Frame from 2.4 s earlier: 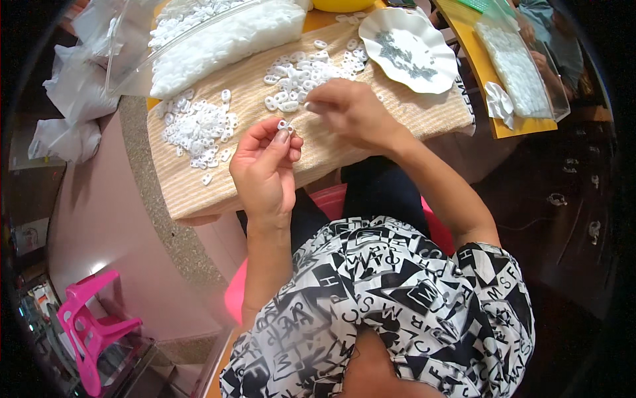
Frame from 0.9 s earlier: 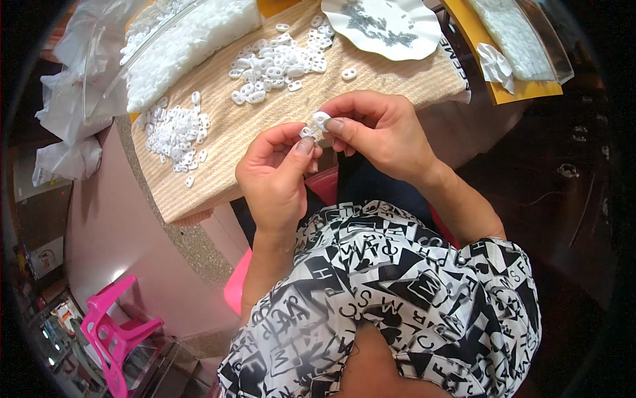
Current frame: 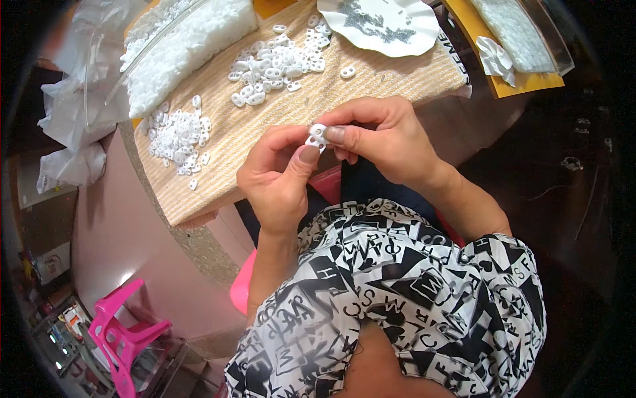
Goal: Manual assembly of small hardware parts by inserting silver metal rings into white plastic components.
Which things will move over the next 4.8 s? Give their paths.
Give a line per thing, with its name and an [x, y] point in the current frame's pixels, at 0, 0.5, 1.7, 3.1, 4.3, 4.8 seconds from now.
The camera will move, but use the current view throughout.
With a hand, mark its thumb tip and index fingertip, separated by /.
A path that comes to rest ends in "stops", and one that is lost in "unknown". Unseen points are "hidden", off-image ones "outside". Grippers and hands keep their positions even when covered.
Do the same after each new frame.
white plastic cord-lock insert: [314, 143] [321, 157] [311, 134] [316, 145] [316, 149] [313, 137]
white oval two-hole plastic housing: [318, 132] [327, 152] [324, 118] [320, 132] [319, 141] [316, 131]
left hand: [312, 146]/[304, 126] [320, 168]/[320, 134] [307, 141]/[302, 125] [313, 151]/[307, 132] [317, 162]/[312, 133] [312, 149]/[303, 116]
right hand: [330, 133]/[318, 127] [332, 146]/[326, 143] [335, 117]/[324, 114] [332, 129]/[324, 122] [328, 141]/[322, 140] [330, 129]/[318, 123]

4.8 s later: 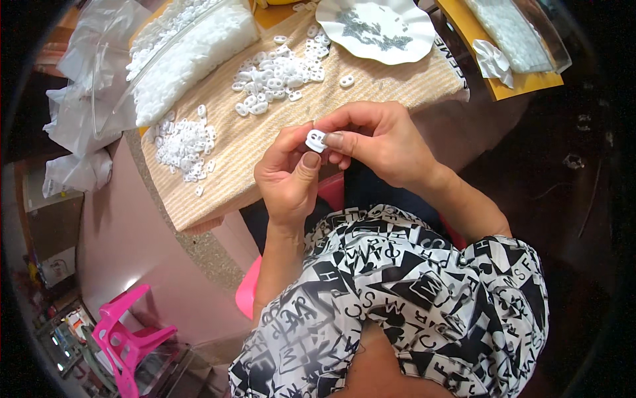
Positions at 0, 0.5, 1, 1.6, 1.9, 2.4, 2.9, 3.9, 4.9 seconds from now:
white plastic cord-lock insert: hidden hidden hidden hidden hidden hidden [258, 102] [313, 142] [321, 148]
left hand: [312, 157]/[304, 125] [283, 140]/[276, 126] [252, 129]/[245, 122] [242, 130]/[236, 116] [245, 129]/[241, 114] [257, 117]/[253, 102] [263, 99]/[259, 90] [311, 145]/[307, 132] [319, 151]/[315, 144]
right hand: [329, 137]/[317, 131] [317, 34]/[317, 28] outside [388, 6]/[385, 3] [381, 3]/[376, 0] [376, 63]/[369, 59] [331, 142]/[324, 139] [336, 129]/[329, 132] [332, 140]/[327, 144]

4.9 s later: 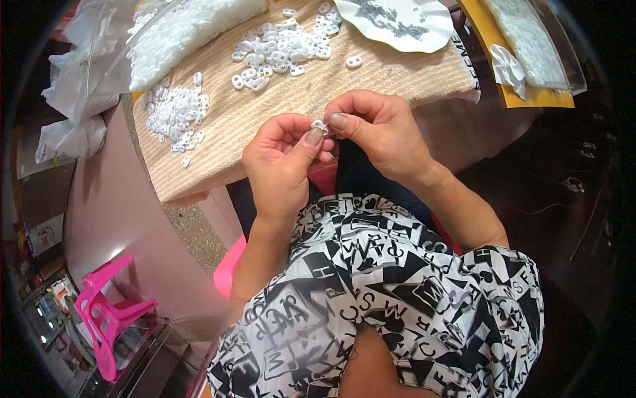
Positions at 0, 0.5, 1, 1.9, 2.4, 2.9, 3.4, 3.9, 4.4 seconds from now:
white plastic cord-lock insert: [319, 127] [319, 127] [304, 113] [226, 108] [307, 123] [312, 129] [313, 131] [318, 134] [318, 137]
white oval two-hole plastic housing: hidden hidden hidden hidden [327, 105] [330, 113] [329, 118] [325, 126] [325, 128]
left hand: [316, 129]/[314, 122] [319, 130]/[316, 125] [302, 117]/[297, 108] [227, 113]/[223, 104] [303, 129]/[302, 117] [309, 135]/[307, 121] [310, 137]/[309, 124] [314, 138]/[315, 127] [314, 140]/[315, 119]
right hand: [332, 119]/[326, 124] [334, 122]/[334, 125] [341, 101]/[330, 88] [275, 81]/[274, 77] [339, 104]/[322, 94] [342, 117]/[325, 103] [342, 121]/[325, 106] [337, 128]/[322, 112] [338, 128]/[327, 121]

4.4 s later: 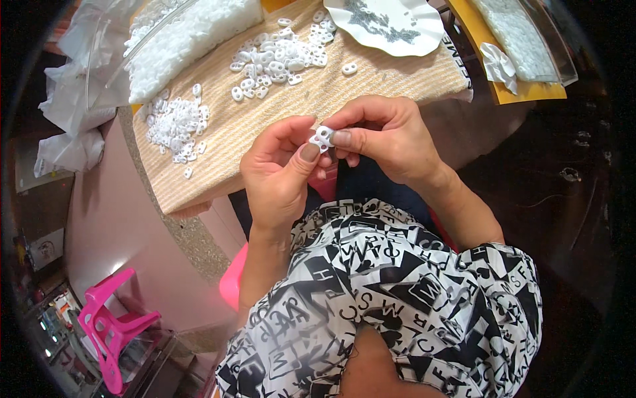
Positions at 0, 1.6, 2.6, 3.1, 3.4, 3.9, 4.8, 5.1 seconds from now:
white plastic cord-lock insert: [319, 143] [327, 156] [321, 98] hidden hidden hidden hidden hidden
white oval two-hole plastic housing: [325, 134] [331, 150] [324, 94] hidden hidden hidden hidden hidden
left hand: [315, 146]/[315, 126] [334, 161]/[325, 145] [289, 130]/[285, 110] [252, 120]/[243, 112] [229, 121]/[221, 111] [238, 107]/[232, 91] [241, 94]/[242, 88] [291, 118]/[288, 107]
right hand: [338, 134]/[327, 128] [337, 149]/[335, 142] [334, 95]/[326, 81] outside [392, 16]/[382, 10] [393, 15]/[391, 15] [356, 71]/[355, 78] [318, 106]/[315, 108]

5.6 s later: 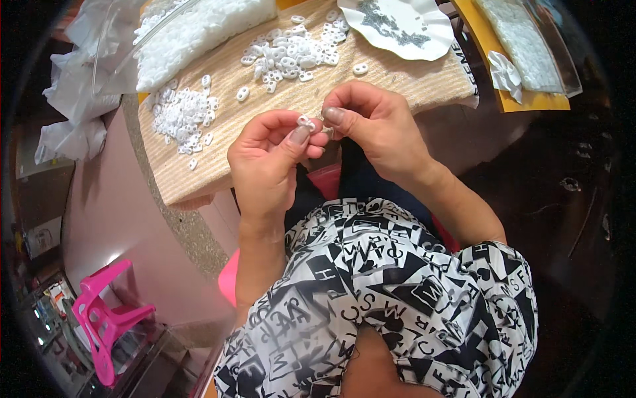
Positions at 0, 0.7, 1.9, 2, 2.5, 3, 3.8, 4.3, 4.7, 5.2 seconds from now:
white plastic cord-lock insert: [306, 123] [318, 132] [311, 127] [312, 130] [311, 132] [302, 121] hidden hidden hidden hidden
left hand: [302, 126]/[299, 115] [316, 136]/[314, 126] [310, 129]/[308, 124] [311, 131]/[309, 125] [311, 133]/[311, 126] [303, 125]/[300, 115] [173, 118]/[172, 110] [262, 91]/[258, 84] [273, 89]/[273, 84] [314, 125]/[321, 116]
right hand: [332, 112]/[328, 115] [330, 126]/[330, 130] [323, 128]/[318, 125] [326, 125]/[323, 124] [323, 127]/[321, 128] [322, 117]/[311, 114] [351, 59]/[352, 56] [382, 91]/[382, 84] [370, 105]/[367, 99] [358, 117]/[353, 116]

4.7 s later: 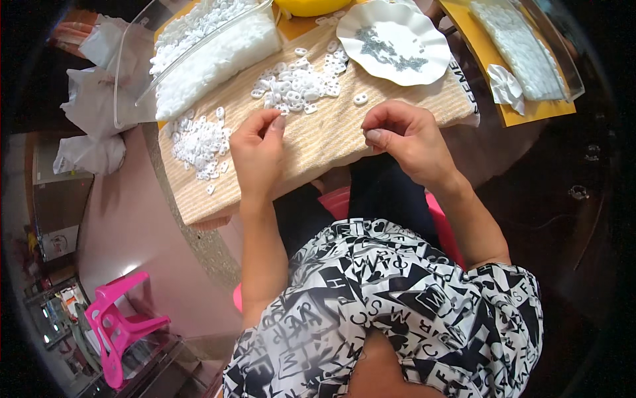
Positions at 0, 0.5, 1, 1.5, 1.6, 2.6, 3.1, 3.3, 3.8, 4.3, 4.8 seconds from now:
white plastic cord-lock insert: hidden [325, 156] [336, 166] [339, 169] [339, 170] [339, 174] [332, 165] [331, 162] [334, 164] [326, 163] [321, 158]
left hand: [282, 121]/[282, 116] [317, 157]/[323, 148] [331, 174]/[327, 160] [333, 174]/[333, 163] unknown
right hand: [369, 134]/[366, 130] [357, 148]/[353, 147] [353, 161]/[348, 164] [354, 164]/[349, 165] [354, 164]/[349, 165] [352, 168]/[352, 167] [344, 163]/[339, 161] [351, 154]/[338, 143] [346, 160]/[343, 159] [336, 161]/[335, 161] [348, 149]/[336, 140]

